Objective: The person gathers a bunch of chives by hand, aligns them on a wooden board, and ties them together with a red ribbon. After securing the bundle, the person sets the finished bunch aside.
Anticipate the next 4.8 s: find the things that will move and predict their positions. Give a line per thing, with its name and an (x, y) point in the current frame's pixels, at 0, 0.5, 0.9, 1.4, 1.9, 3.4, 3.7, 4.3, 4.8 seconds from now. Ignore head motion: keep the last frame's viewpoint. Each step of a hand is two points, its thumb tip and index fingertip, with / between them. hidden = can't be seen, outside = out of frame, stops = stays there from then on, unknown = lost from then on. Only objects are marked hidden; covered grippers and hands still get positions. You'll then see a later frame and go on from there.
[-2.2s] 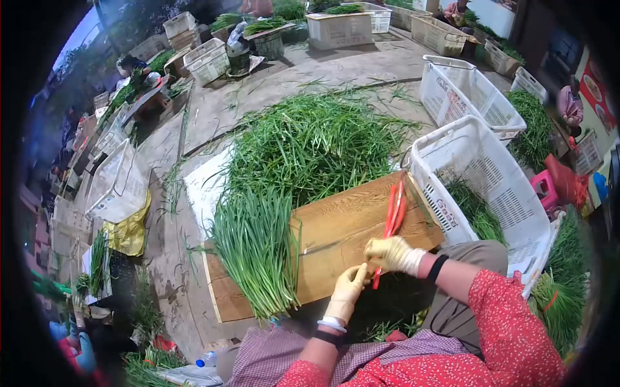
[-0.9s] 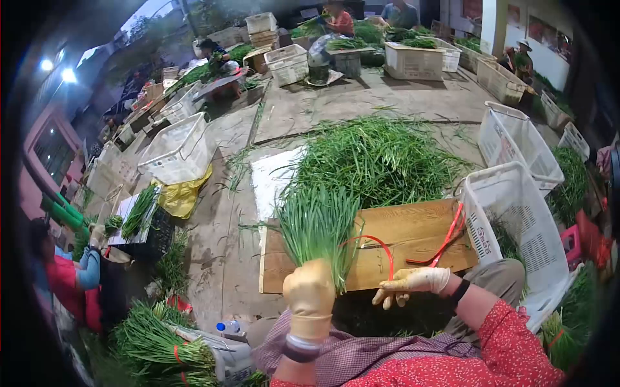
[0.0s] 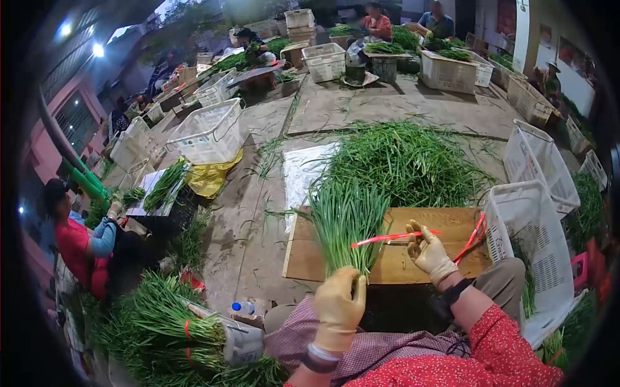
bunch of green chives: (349, 227) (349, 227) (350, 228) (350, 231) (395, 248) (397, 250) (399, 248) (405, 251) (458, 184)
single red ribbon: (387, 237) (376, 261) (355, 254) (355, 251) (403, 272) (401, 266) (397, 266) (414, 270) (407, 267)
left hand: (364, 278)/(356, 268) (350, 254)/(350, 251) (324, 247)/(314, 244) (331, 249)/(340, 253) (388, 283)/(387, 268) (378, 281)/(396, 280) (382, 278)/(400, 279) (402, 269)/(415, 276) (440, 254)/(424, 231)
right hand: (424, 225)/(412, 222) (397, 253)/(384, 256) (373, 247)/(369, 251) (373, 238)/(368, 245) (412, 270)/(403, 274) (419, 270)/(409, 273) (398, 299)/(392, 295) (444, 251)/(441, 254) (446, 247)/(435, 229)

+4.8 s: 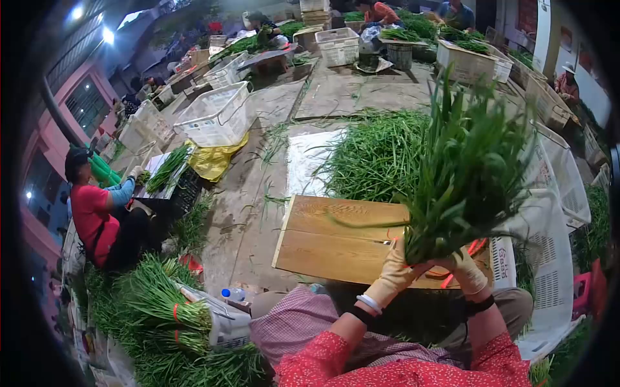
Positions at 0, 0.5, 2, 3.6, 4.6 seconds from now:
bunch of green chives: (460, 189) (425, 200) (410, 236) stops
single red ribbon: (397, 272) (388, 268) (375, 246) (372, 253) (375, 273)
left hand: (432, 265)/(418, 237) (413, 254)/(409, 239) (371, 265)/(373, 241) (385, 276)/(369, 246) (386, 277)/(367, 249)
right hand: (434, 263)/(426, 240) (404, 263)/(404, 245) (382, 262)/(383, 264) (406, 291)/(411, 290) (373, 259)/(374, 261)

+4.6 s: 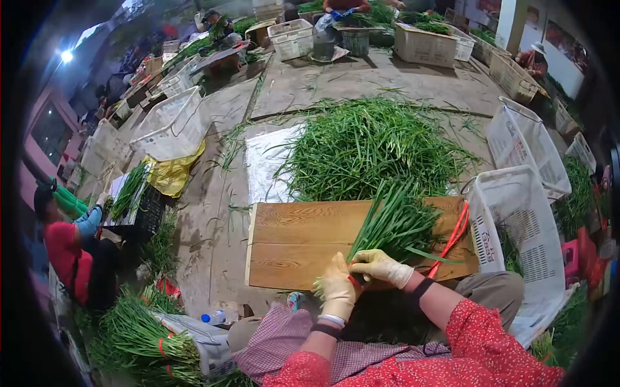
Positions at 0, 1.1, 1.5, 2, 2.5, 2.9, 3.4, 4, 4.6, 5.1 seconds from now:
bunch of green chives: (386, 235) (386, 237) (385, 238) (384, 240) (384, 241) (382, 242) (384, 243) (383, 242) (386, 241) (381, 247)
single red ribbon: (354, 281) (352, 276) (359, 268) (358, 277) (357, 279) (357, 280) (361, 281) (358, 278) (358, 283) (355, 278)
left hand: (366, 281)/(341, 255) (358, 278)/(346, 268) (360, 284)/(344, 265) (363, 284)/(346, 269) (356, 281)/(346, 267) (353, 280)/(345, 266) (362, 285)/(345, 263) (356, 280)/(345, 263) (357, 279)/(345, 263) (357, 291)/(350, 265)
right hand: (349, 268)/(350, 269) (353, 281)/(353, 276) (355, 274)/(359, 275) (363, 284)/(368, 282) (360, 290)/(369, 283) (358, 288)/(366, 287) (363, 289)/(368, 291) (360, 282)/(367, 285) (362, 287)/(367, 283) (361, 280)/(358, 289)

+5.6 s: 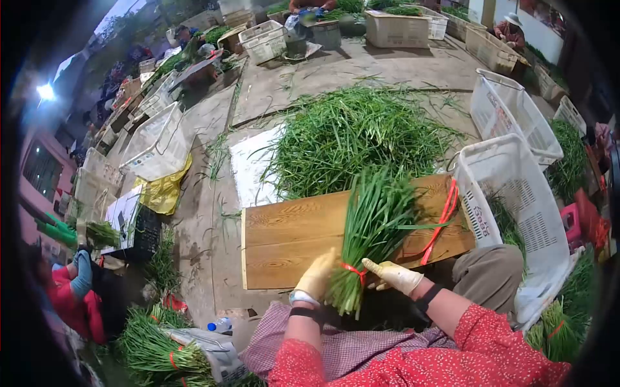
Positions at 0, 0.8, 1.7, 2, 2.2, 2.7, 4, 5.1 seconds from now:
bunch of green chives: (370, 235) (366, 209) (359, 226) (359, 219) (360, 224) (376, 226) (357, 234) (376, 224)
single red ribbon: (355, 271) hidden (365, 265) (362, 268) (363, 265) (378, 245) (369, 253) hidden
left hand: (338, 253)/(340, 258) (373, 277)/(360, 257) (356, 259)/(343, 255) (355, 258)/(343, 252) (355, 261)/(345, 251) (344, 248)/(356, 251) (350, 250)/(371, 255) (385, 265)/(359, 249)
right hand: (363, 261)/(364, 282) (380, 254)/(372, 243) (375, 246)/(386, 237) (364, 254)/(380, 240) (370, 253)/(386, 237) (385, 258)/(375, 263) (376, 313)/(369, 308) (392, 233)/(389, 221)

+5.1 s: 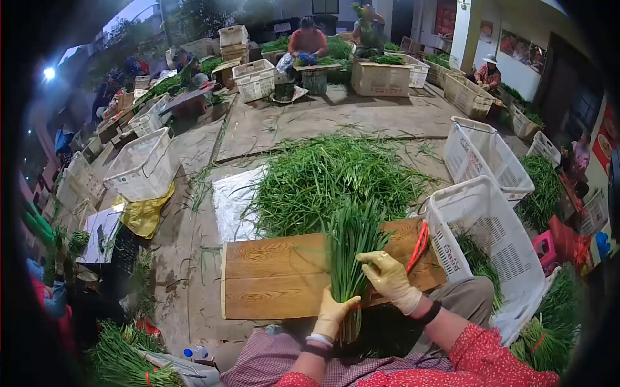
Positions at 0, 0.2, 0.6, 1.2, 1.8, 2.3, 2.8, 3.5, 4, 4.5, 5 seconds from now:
left hand: (360, 298)/(335, 284) (359, 299)/(336, 287) (348, 282)/(333, 277) (341, 282)/(333, 280) (339, 281)/(336, 280) (339, 281)/(336, 280) (350, 285)/(351, 275) (343, 280)/(338, 274) stops
right hand: (366, 268)/(363, 257) (358, 268)/(355, 255) (358, 268)/(357, 252) (353, 273)/(356, 258) (362, 253)/(363, 252) (384, 196)/(383, 177) (366, 262)/(363, 259) (357, 267)/(356, 263) (357, 264)/(358, 248) (356, 264)/(357, 261) (363, 260)/(363, 259)

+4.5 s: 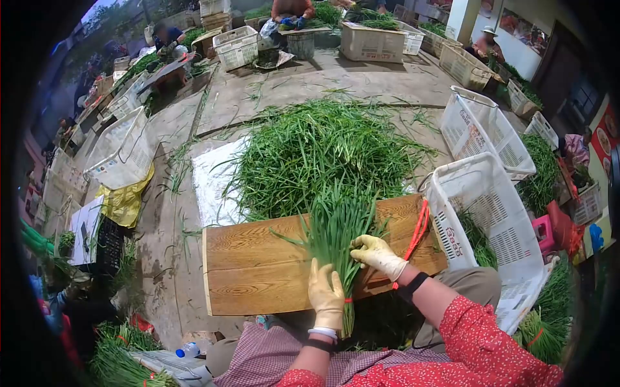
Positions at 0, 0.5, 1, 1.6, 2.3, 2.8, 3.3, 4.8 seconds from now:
bunch of green chives: (339, 249) (340, 250) (342, 250) (343, 248) (343, 255) (332, 249) (325, 253) (321, 263)
single red ribbon: (348, 301) (348, 302) hidden hidden (343, 303) (351, 278) (345, 292) (342, 311)
left hand: (336, 273)/(329, 266) (336, 273)/(330, 266) (344, 276)/(333, 268) (348, 277)/(333, 267) (318, 269)/(319, 259) (303, 272)/(286, 268) (327, 274)/(316, 263) (310, 277)/(322, 272)
right hand: (351, 253)/(352, 248) (359, 250)/(359, 248) (358, 255)/(357, 253) (353, 259)/(349, 263) (338, 277)/(346, 255) (353, 254)/(354, 249) (334, 278)/(347, 244) (368, 225)/(359, 228)

